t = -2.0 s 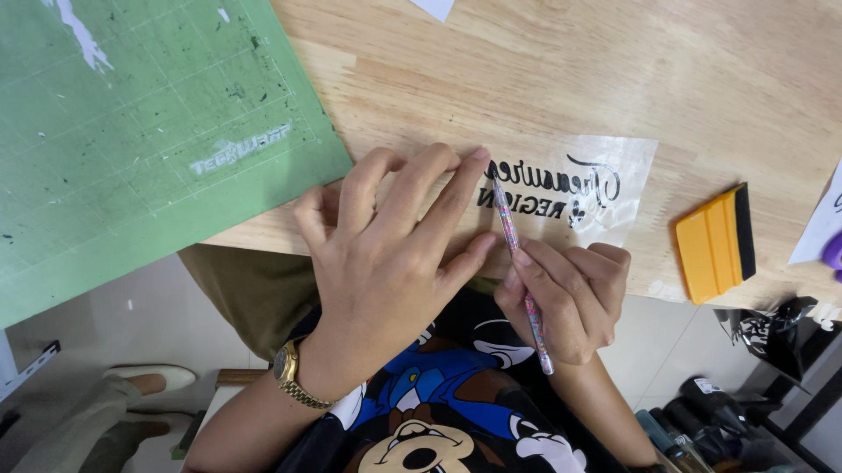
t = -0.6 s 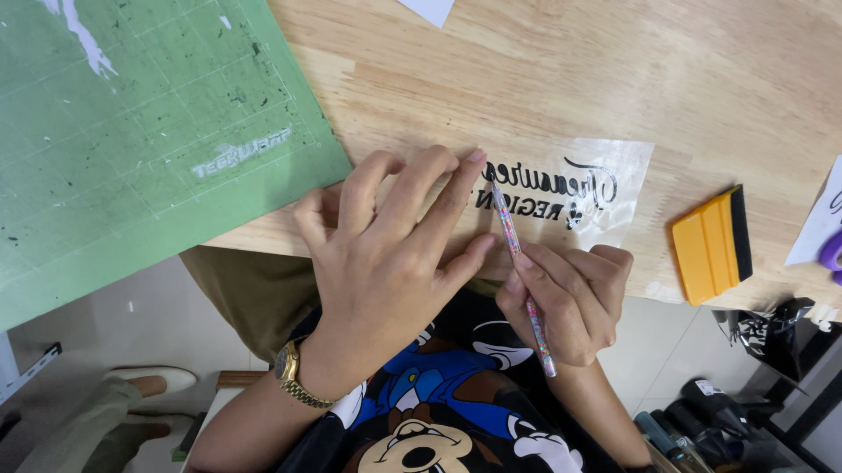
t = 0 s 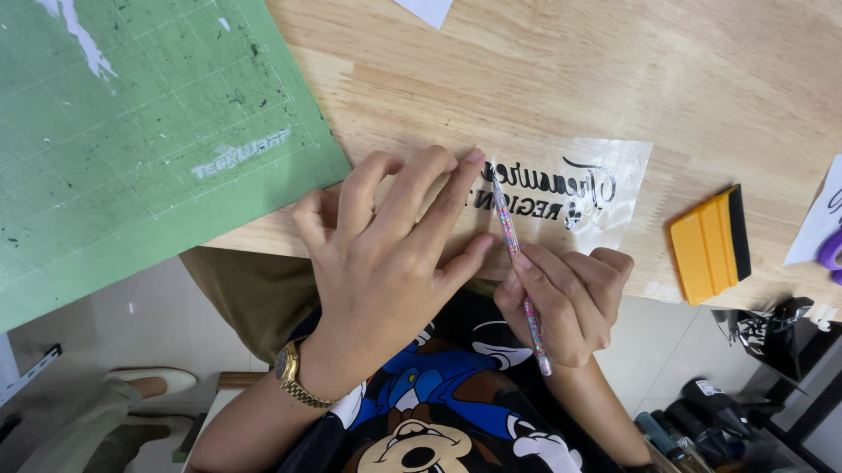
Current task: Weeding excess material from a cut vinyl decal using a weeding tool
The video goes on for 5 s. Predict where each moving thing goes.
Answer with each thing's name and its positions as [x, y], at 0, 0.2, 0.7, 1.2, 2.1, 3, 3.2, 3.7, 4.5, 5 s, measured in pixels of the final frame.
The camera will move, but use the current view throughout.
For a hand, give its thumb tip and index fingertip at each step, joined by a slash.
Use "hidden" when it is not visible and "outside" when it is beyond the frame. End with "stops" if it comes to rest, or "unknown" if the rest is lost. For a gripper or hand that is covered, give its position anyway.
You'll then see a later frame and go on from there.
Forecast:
glittery weeding pen: [521, 273] [531, 271] [522, 278] [535, 278] [556, 177] [521, 208] [515, 207] [615, 196] [832, 350] outside
clear decal sheet with black lettering: [537, 196] [536, 196] [538, 196] [538, 197] [522, 207] [499, 202] [495, 202] [530, 205] [544, 205] [545, 208]
left hand: [478, 216]/[473, 154] [481, 217]/[472, 154] [481, 218]/[474, 154] [481, 224]/[471, 154] [483, 227]/[456, 146] [481, 229]/[457, 143] [480, 227]/[458, 143] [491, 236]/[461, 150] [507, 237]/[455, 153] [505, 239]/[457, 156]
right hand: [515, 269]/[519, 261] [526, 265]/[531, 258] [514, 266]/[519, 263] [526, 280]/[535, 272] [494, 172]/[524, 172] [497, 172]/[497, 197] [495, 172]/[493, 197] [599, 150]/[594, 190] [808, 327]/[818, 332] outside

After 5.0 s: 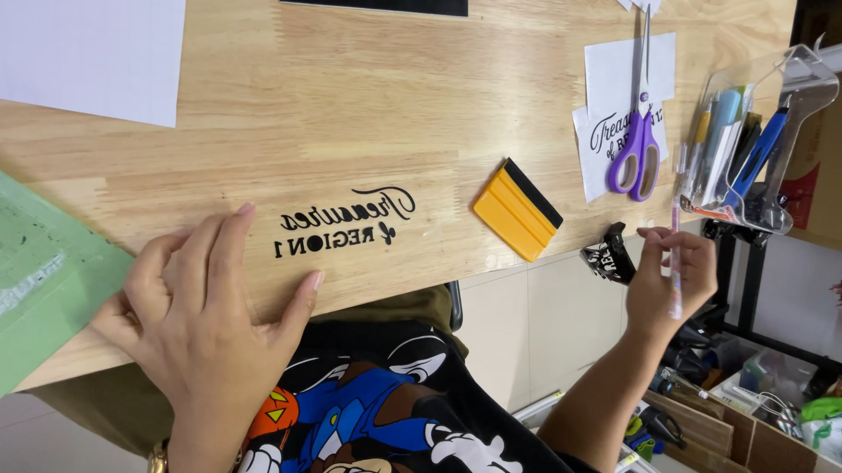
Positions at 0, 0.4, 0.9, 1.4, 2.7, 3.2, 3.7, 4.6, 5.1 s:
glittery weeding pen: [676, 252] [660, 250] [668, 253] [657, 246] [431, 290] [363, 295] stops
clear decal sheet with black lettering: [341, 227] [340, 224] [339, 225] [337, 226] [331, 232] [316, 237] [317, 232] stops
left hand: [315, 265]/[241, 213] [313, 263]/[242, 210] [311, 262]/[239, 210] [310, 264]/[237, 210] [305, 267]/[257, 210] [290, 270]/[248, 206] stops
right hand: [652, 233]/[662, 241] [647, 242]/[649, 246] [652, 247]/[657, 245] [645, 241]/[648, 238] [436, 294]/[430, 279] [359, 296]/[355, 287] [359, 288]/[357, 281] [356, 285]/[349, 280] [362, 290]/[355, 286]

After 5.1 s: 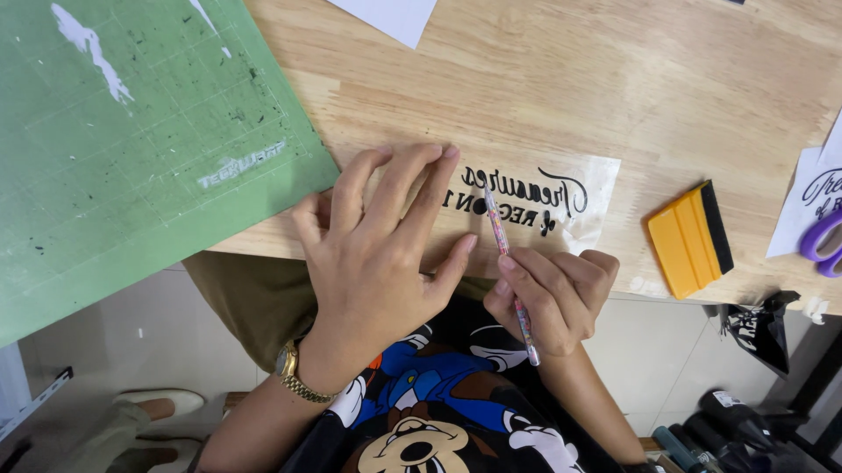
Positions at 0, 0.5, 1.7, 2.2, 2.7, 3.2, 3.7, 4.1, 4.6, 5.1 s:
glittery weeding pen: [510, 272] [509, 268] [512, 268] [510, 265] [514, 269] [513, 267] [517, 262] [514, 266] [516, 266] [527, 264]

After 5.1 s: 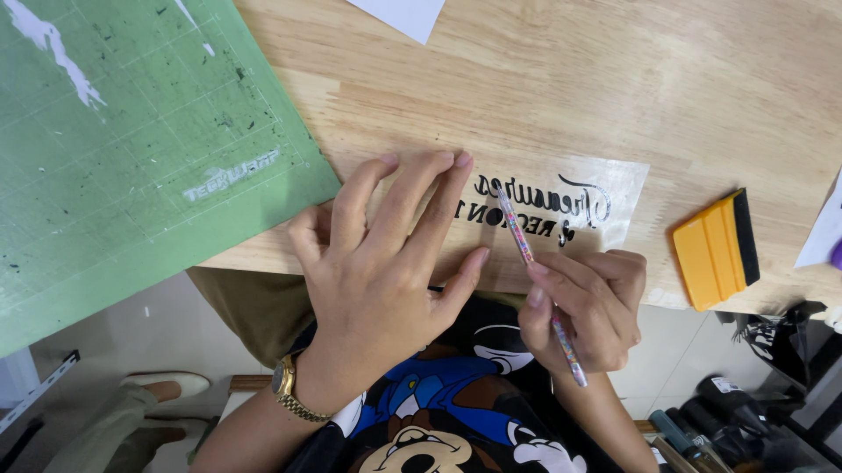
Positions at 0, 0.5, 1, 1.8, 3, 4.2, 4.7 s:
glittery weeding pen: [541, 284] [612, 287] [544, 223] [521, 210] [828, 271] outside outside
clear decal sheet with black lettering: [528, 210] [523, 213] [501, 222] [479, 225] [512, 231] [535, 229] [532, 229]
left hand: [482, 236]/[464, 157] [476, 238]/[464, 160] [467, 254]/[461, 170] [455, 257]/[448, 172] [479, 259]/[460, 173] [491, 252]/[464, 169] [485, 250]/[461, 170]
right hand: [539, 285]/[533, 272] [611, 319]/[601, 287] [508, 199]/[519, 220] [516, 184]/[503, 217] [776, 250]/[823, 273] [801, 383]/outside outside

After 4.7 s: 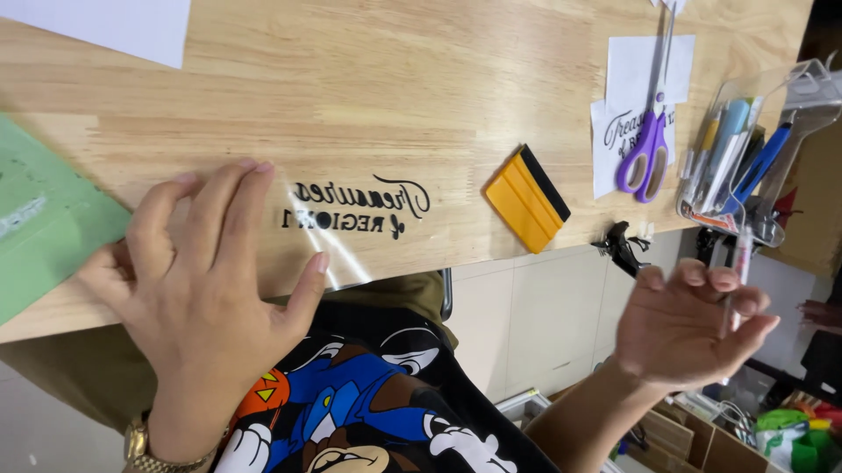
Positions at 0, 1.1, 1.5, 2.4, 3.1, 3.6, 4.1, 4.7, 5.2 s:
glittery weeding pen: [734, 300] [422, 236] [417, 232] [415, 231] [415, 230] [418, 226] [476, 199] [426, 224] [467, 232]
clear decal sheet with black lettering: [350, 210] [321, 201] [315, 196] [319, 197] [320, 196] [321, 197] [330, 199] [321, 214] [310, 248]
left hand: [312, 239]/[265, 172] [303, 224]/[268, 158] [297, 215]/[268, 154] [301, 217]/[271, 155] [301, 218]/[269, 154] [303, 219]/[269, 156] [307, 224]/[270, 156] [303, 241]/[257, 163] [305, 236]/[309, 174]
right hand: [770, 314]/[738, 307] [393, 229]/[404, 226] [387, 224]/[397, 224] [387, 222]/[396, 221] [387, 224]/[394, 224] [389, 222]/[395, 218] [487, 212]/[481, 201] [419, 216]/[414, 203] [433, 213]/[436, 203]

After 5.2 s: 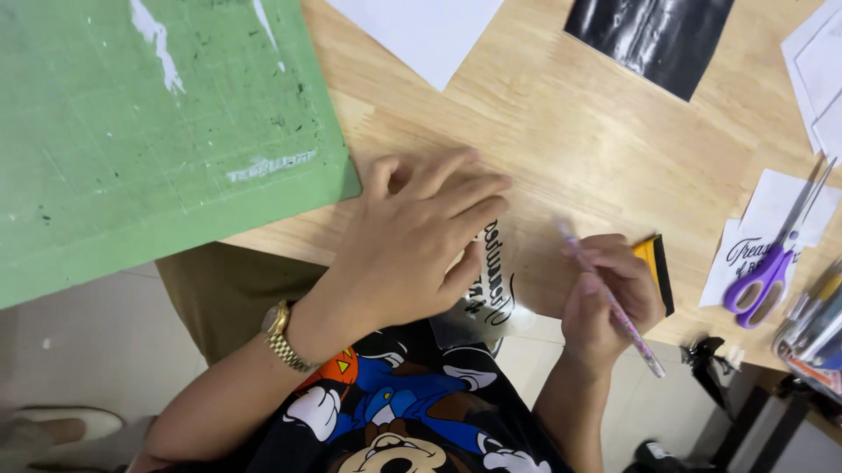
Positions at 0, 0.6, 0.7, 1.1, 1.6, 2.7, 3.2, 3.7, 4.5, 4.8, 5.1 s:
glittery weeding pen: [610, 298] [573, 313] [570, 313] [571, 310] [576, 311] [580, 291] [592, 297] [566, 248] [596, 286] [571, 332] [566, 326]
clear decal sheet with black lettering: [482, 263] [492, 269] [492, 269] [497, 268] [499, 268] [504, 273] [504, 279] [502, 278] [503, 271] stops
left hand: [484, 252]/[504, 204] [499, 242]/[514, 203] [498, 242]/[516, 204] [499, 242]/[517, 204] [504, 243]/[519, 203] [512, 249]/[537, 188] [500, 265]/[554, 153] [496, 258]/[551, 156] [505, 256]/[550, 152] [512, 250]/[549, 149] [512, 254]/[550, 151]
right hand: [584, 271]/[587, 263] [541, 280]/[538, 279] [540, 279]/[537, 279] [541, 278]/[540, 280] [543, 275]/[542, 278] [547, 262]/[555, 260] [554, 254]/[566, 258] [507, 235]/[549, 223] [597, 262]/[548, 228] [563, 286]/[541, 283] [557, 282]/[538, 281]

